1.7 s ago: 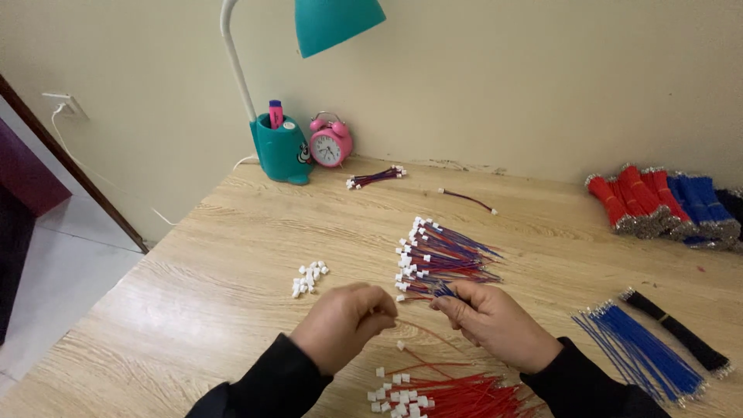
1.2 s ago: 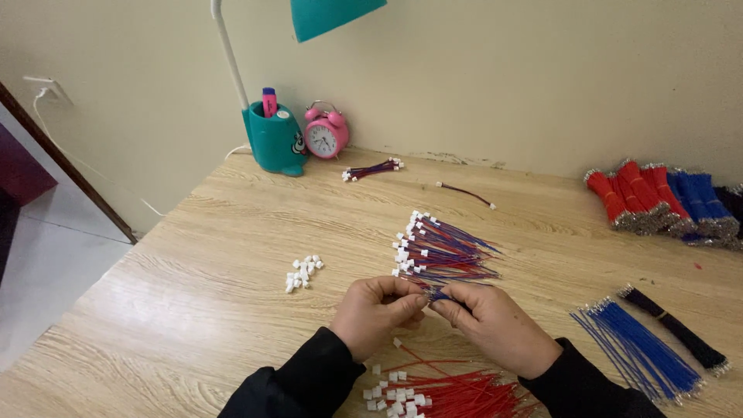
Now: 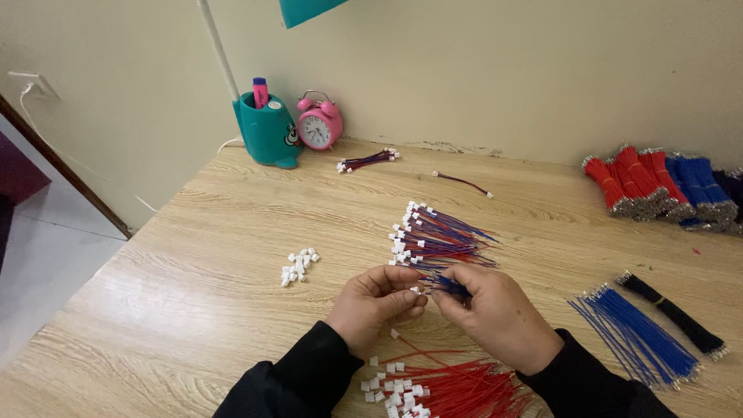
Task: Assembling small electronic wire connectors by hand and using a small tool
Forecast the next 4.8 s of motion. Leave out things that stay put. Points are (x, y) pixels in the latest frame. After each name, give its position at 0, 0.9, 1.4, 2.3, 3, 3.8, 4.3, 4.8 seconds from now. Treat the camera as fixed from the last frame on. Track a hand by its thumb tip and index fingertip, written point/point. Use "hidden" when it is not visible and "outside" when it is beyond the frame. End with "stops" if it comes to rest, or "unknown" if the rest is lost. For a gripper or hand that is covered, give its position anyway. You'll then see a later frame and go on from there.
bunch of blue wires: (450, 286) (451, 285) (450, 289) (476, 253) (439, 287) (435, 291) (467, 277) (450, 285)
red wire with white connector: (450, 304) (451, 305) (451, 305) (434, 293) hidden hidden hidden hidden
red wire with white connector: (430, 356) (430, 356) (430, 356) (430, 356) (443, 309) (446, 316) (447, 300) (451, 304)
left hand: (414, 297)/(414, 279) (415, 296)/(414, 279) (416, 297)/(415, 278) (407, 303)/(418, 280) (417, 301)/(415, 293) (419, 294)/(413, 303) (404, 287)/(414, 276) (408, 288)/(413, 278)
right hand: (435, 295)/(453, 302) (438, 294)/(455, 304) (435, 295)/(450, 307) (468, 259)/(467, 264) (434, 298)/(454, 313) (430, 299)/(437, 309) (445, 279)/(444, 285) (437, 288)/(439, 291)

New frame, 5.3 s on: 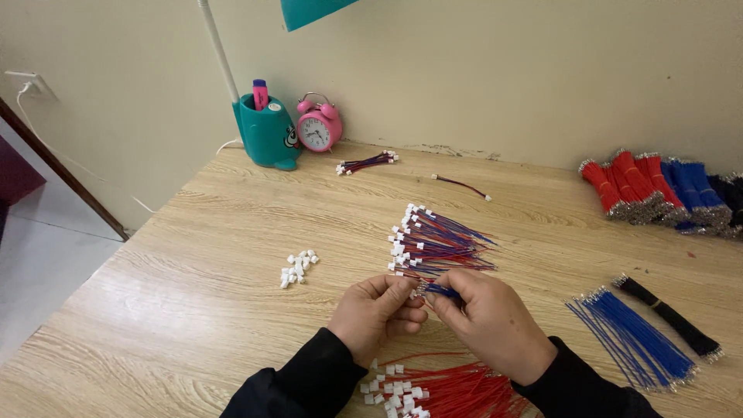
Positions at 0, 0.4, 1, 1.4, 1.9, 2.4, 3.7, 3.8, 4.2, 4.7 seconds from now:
bunch of blue wires: (446, 293) (445, 293) (444, 292) (493, 244) (425, 294) (430, 286) (444, 290) stops
red wire with white connector: (449, 308) (450, 306) (451, 303) (439, 293) (433, 308) hidden hidden hidden hidden hidden
red wire with white connector: (421, 354) (421, 354) (421, 354) (421, 354) (427, 357) (429, 325) (444, 312) stops
left hand: (409, 283)/(413, 288) (413, 282)/(414, 289) (414, 284)/(416, 288) (405, 273)/(406, 271) (380, 372)/(389, 363) (384, 326)/(390, 324) (406, 294)/(409, 278) (406, 294)/(408, 280) (407, 296)/(409, 281) (413, 297)/(413, 285)
right hand: (434, 299)/(445, 301) (435, 297)/(449, 306) (428, 296)/(435, 299) (483, 242)/(483, 255) (423, 304)/(434, 323) (428, 298)/(439, 313) (428, 297)/(432, 306) (430, 299)/(434, 308) (427, 301)/(435, 312) (427, 298)/(441, 317)

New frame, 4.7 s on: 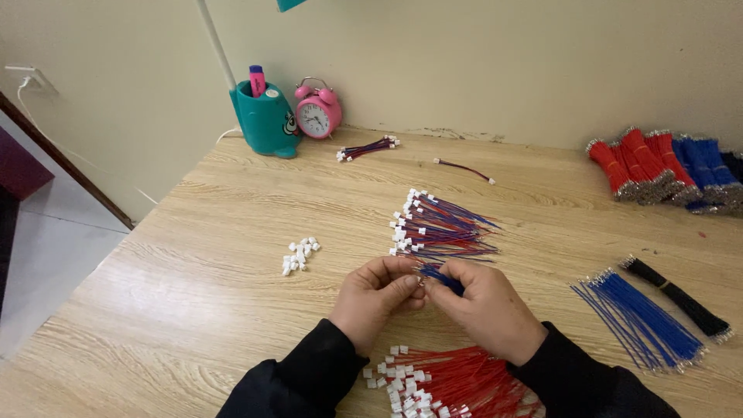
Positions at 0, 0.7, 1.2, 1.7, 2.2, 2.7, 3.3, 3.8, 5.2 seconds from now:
bunch of blue wires: (443, 279) (508, 219) (448, 262) (434, 274) (447, 278) (450, 276) (445, 281) (442, 283) (423, 291)
red wire with white connector: hidden hidden (450, 357) (448, 300) (453, 302) (451, 299) (451, 298) (452, 296) (435, 299)
left hand: (415, 282)/(414, 269) (415, 280)/(406, 256) (411, 357)/(412, 349) (418, 285)/(418, 273) (418, 283)/(417, 288) (408, 279)/(416, 273) (408, 279)/(414, 275) (413, 281)/(416, 279) (405, 353)/(397, 336)
right hand: (429, 282)/(442, 300) (499, 221)/(503, 247) (444, 268)/(455, 288) (435, 281)/(460, 298) (428, 285)/(440, 293) (429, 283)/(446, 295) (427, 285)/(445, 301) (432, 286)/(454, 298) (420, 298)/(434, 313)

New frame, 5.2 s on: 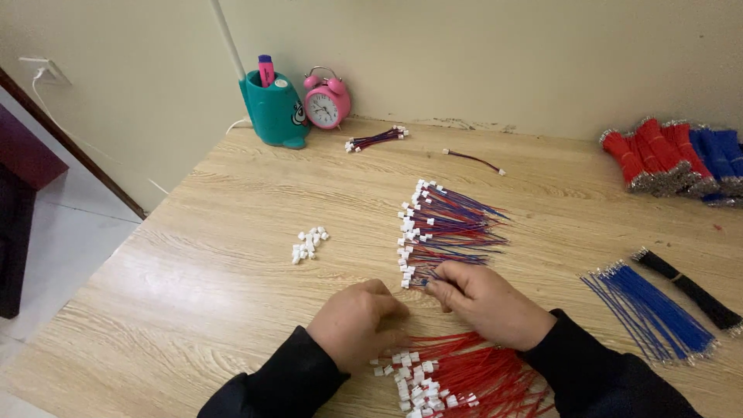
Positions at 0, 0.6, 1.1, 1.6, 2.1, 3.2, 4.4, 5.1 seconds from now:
bunch of blue wires: (431, 280) (434, 275) (438, 273) (453, 272) (452, 274) (449, 278) (431, 280) (430, 277)
red wire with white connector: (439, 337) (446, 295) (450, 300) (451, 299) (452, 294) (452, 293) (444, 294) hidden
red wire with white connector: hidden hidden hidden hidden hidden hidden (434, 333) (448, 297)
left hand: (412, 340)/(404, 323) (416, 285)/(417, 281) (420, 280)/(418, 283) (419, 275)/(420, 279) (411, 271)/(413, 269) (411, 274)/(410, 266) (397, 338)/(393, 331) (414, 283)/(415, 287)
right hand: (428, 286)/(441, 301) (431, 280)/(444, 296) (432, 278)/(449, 294) (434, 275)/(437, 282) (434, 280)/(449, 289) (431, 284)/(444, 289) (426, 288)/(439, 301) (429, 283)/(438, 296)

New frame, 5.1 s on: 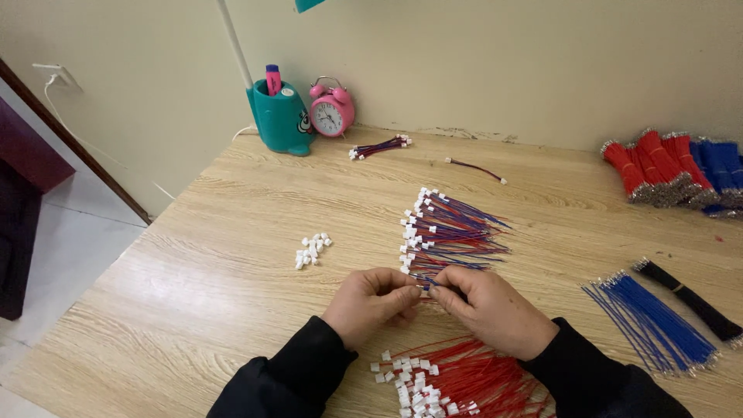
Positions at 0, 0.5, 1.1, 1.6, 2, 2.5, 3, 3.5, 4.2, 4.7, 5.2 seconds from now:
bunch of blue wires: (433, 284) (453, 280) (454, 281) (450, 286) (457, 262) (443, 259) (431, 301) (434, 266) (439, 261) (454, 258) (452, 258)
red wire with white connector: (450, 304) (453, 302) (455, 302) (456, 304) (449, 289) (443, 299) (443, 299) hidden hidden hidden hidden
red wire with white connector: hidden hidden hidden hidden hidden (436, 342) (434, 347) (436, 333) (451, 277) (448, 268) (446, 269)
pile of red and blue wires with connectors: (450, 232) (450, 232) (450, 232) (450, 232) (450, 232) (450, 232) (450, 232) (447, 231) (448, 213) stops
left hand: (417, 290)/(418, 294) (418, 289)/(421, 287) (412, 286)/(417, 284) (416, 289)/(420, 288) (412, 276)/(414, 273) (399, 373)/(396, 349) (393, 353)/(397, 348) (392, 331)/(391, 329) (420, 270)/(420, 271) (410, 266)/(416, 260) (406, 265)/(415, 261)
right hand: (432, 290)/(440, 303) (433, 285)/(442, 295) (434, 289)/(439, 296) (432, 295)/(450, 303) (447, 267)/(444, 279) (441, 272)/(449, 278) (425, 311)/(443, 321) (429, 270)/(437, 279) (430, 267)/(430, 271) (434, 263)/(443, 271) (430, 263)/(445, 275)

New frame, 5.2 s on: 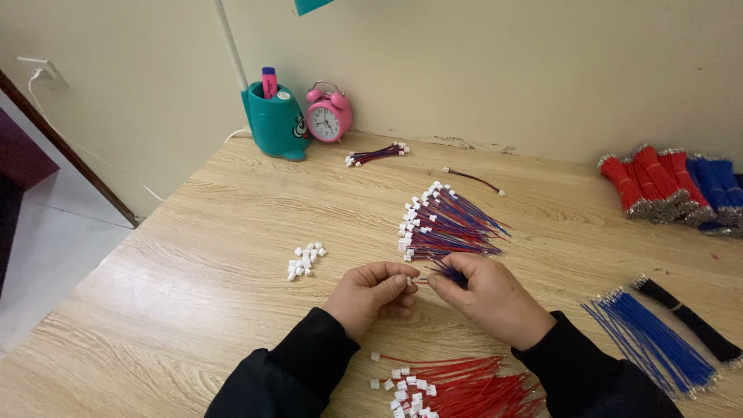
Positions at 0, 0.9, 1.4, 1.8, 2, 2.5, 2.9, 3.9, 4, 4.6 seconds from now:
bunch of blue wires: (452, 274) (448, 277) (443, 279) (464, 244) (479, 227) (429, 274) (427, 273) (424, 279) (429, 273) (444, 271)
red wire with white connector: (420, 362) (420, 362) (420, 362) (420, 362) (420, 362) (423, 355) (446, 295) (447, 309) (446, 309) (449, 294)
left hand: (403, 280)/(413, 275) (405, 283)/(415, 277) (413, 284)/(420, 279) (407, 273)/(412, 266) (399, 285)/(399, 243) (383, 344)/(383, 343) (411, 278)/(413, 277) (421, 283)/(418, 290) (417, 277)/(414, 285) (407, 274)/(413, 271)
right hand: (430, 279)/(445, 292) (433, 285)/(441, 291) (428, 285)/(445, 295) (459, 242)/(451, 252) (474, 230)/(466, 233) (421, 280)/(427, 293) (428, 284)/(417, 284) (424, 291)/(430, 301) (427, 285)/(425, 288) (429, 279)/(436, 291)

